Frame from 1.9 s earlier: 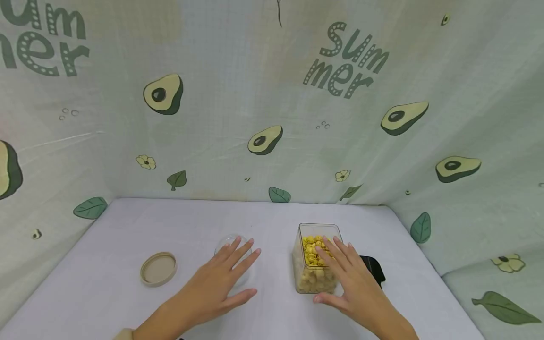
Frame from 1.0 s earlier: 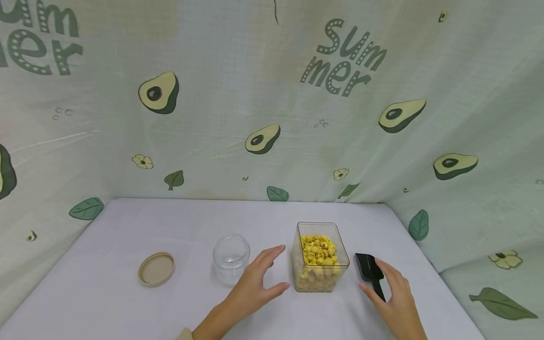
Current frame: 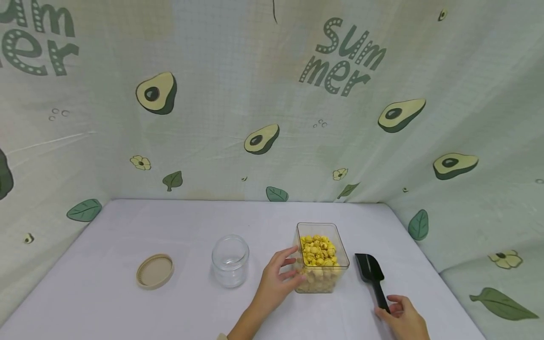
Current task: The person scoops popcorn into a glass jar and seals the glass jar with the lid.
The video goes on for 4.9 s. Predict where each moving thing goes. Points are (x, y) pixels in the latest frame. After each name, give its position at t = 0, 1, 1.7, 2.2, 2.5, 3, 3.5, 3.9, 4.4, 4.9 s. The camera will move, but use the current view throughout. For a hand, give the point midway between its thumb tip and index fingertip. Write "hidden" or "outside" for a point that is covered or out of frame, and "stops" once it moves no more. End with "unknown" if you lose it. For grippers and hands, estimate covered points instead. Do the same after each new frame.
black plastic scoop: (371, 274) (372, 275) (377, 256) (378, 241) (371, 235) (359, 237) (352, 240) (345, 243) stops
right hand: (386, 309) (398, 309) (410, 276) (413, 245) (405, 240) (389, 237) (368, 236) (356, 237) (350, 237) (351, 238)

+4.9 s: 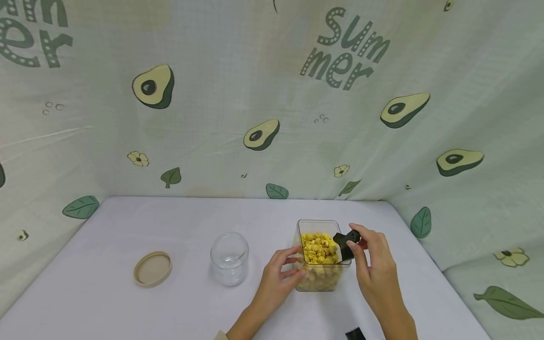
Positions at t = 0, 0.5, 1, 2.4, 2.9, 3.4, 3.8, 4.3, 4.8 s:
black plastic scoop: (346, 243) (342, 245) (341, 247) (339, 250) (341, 248) (334, 251) stops
right hand: (354, 236) (350, 235) (357, 236) (359, 241) (365, 240) (350, 244) (362, 242) (357, 243) (362, 240)

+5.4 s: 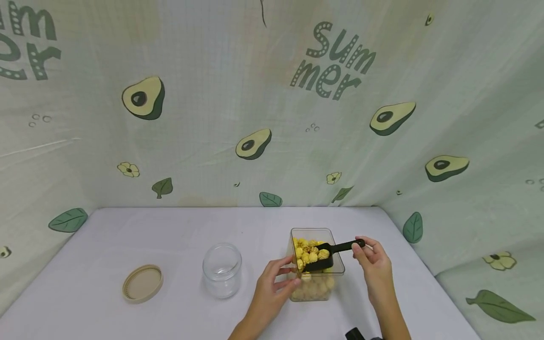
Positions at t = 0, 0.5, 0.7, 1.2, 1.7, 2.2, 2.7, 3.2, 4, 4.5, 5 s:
black plastic scoop: (329, 252) (323, 250) (323, 254) (325, 252) (325, 250) (327, 248) (328, 245) (329, 242) (331, 241) (335, 240) (328, 240)
scoopful of yellow popcorn: (313, 256) (309, 254) (310, 259) (311, 257) (311, 252) (312, 251) (315, 247) (315, 242) (316, 241) (319, 239) (311, 238)
right hand: (358, 244) (353, 246) (350, 248) (352, 248) (355, 246) (357, 246) (362, 244) (363, 243) (366, 243) (370, 242) (364, 244)

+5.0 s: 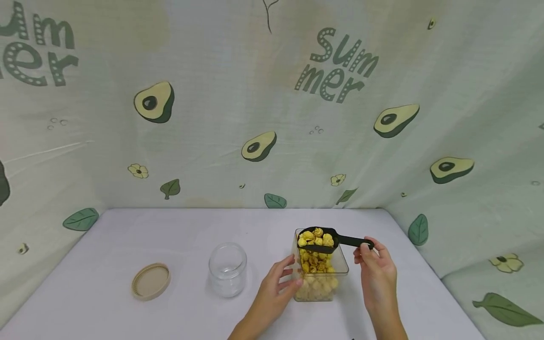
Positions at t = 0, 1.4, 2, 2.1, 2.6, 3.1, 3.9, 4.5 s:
black plastic scoop: (332, 240) (269, 238) (254, 240) (253, 242) (249, 246) stops
scoopful of yellow popcorn: (315, 238) (252, 239) (237, 243) (236, 244) (233, 249) (228, 251) (223, 252) (226, 274)
left hand: (300, 271) (209, 265) (215, 267) stops
right hand: (367, 244) (302, 235) (284, 236) (283, 237) (276, 240) (271, 239) (266, 238) (265, 237)

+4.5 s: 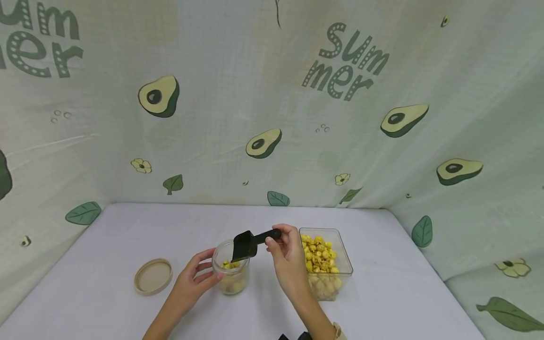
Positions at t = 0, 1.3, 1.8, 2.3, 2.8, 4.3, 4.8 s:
black plastic scoop: (251, 243) (321, 234) (347, 233) (353, 238) (345, 242) (338, 246) (337, 245)
left hand: (218, 265) (218, 266) (222, 259) (274, 267) (300, 268) (307, 264) (307, 264)
right hand: (270, 236) (353, 231) (378, 230) (378, 231) (359, 233) (342, 236) (348, 235)

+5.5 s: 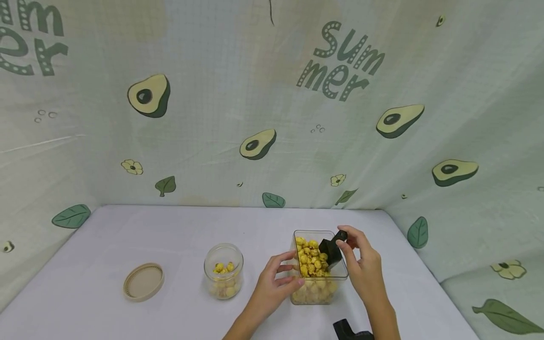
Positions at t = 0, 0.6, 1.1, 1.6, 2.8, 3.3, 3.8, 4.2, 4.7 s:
black plastic scoop: (332, 248) (329, 254) (324, 258) (326, 258) (327, 255) (328, 255) (328, 257) (331, 253) (328, 259)
right hand: (343, 238) (345, 240) (333, 246) (341, 246) (345, 244) (347, 246) (348, 250) (356, 247) (349, 251)

